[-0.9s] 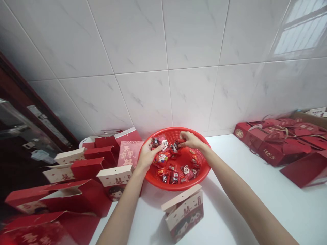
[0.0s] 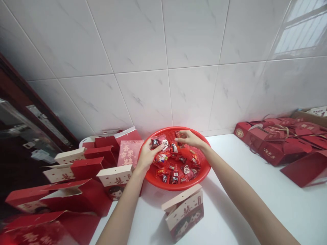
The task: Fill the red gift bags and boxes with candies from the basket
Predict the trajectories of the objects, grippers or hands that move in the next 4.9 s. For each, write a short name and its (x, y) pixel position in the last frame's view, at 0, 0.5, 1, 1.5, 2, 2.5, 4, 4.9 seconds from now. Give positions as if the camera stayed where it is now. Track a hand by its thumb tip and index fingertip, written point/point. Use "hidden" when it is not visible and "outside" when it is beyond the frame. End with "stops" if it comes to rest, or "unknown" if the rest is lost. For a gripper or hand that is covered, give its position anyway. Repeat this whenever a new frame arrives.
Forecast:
handful of red wrapped candies: (159, 144) (163, 144) (173, 145) (180, 153) (188, 167) (212, 170) (199, 202) (201, 204)
cream and red cartoon couple gift box: (184, 214) (184, 214) (184, 214) (184, 214) (184, 214) (188, 212) (196, 206) (201, 223)
left hand: (166, 145)/(161, 139) (168, 145)/(166, 140) (171, 143)/(174, 138) (178, 155)/(178, 148) (180, 173)/(179, 160) (180, 216)/(185, 203) (197, 242)/(200, 185) outside/(207, 192)
right hand: (173, 140)/(180, 140) (165, 146)/(168, 148) (173, 147)/(171, 144) (179, 158)/(181, 157) (187, 185)/(186, 176) (206, 183)/(208, 180) (209, 207)/(204, 210) (218, 207)/(219, 212)

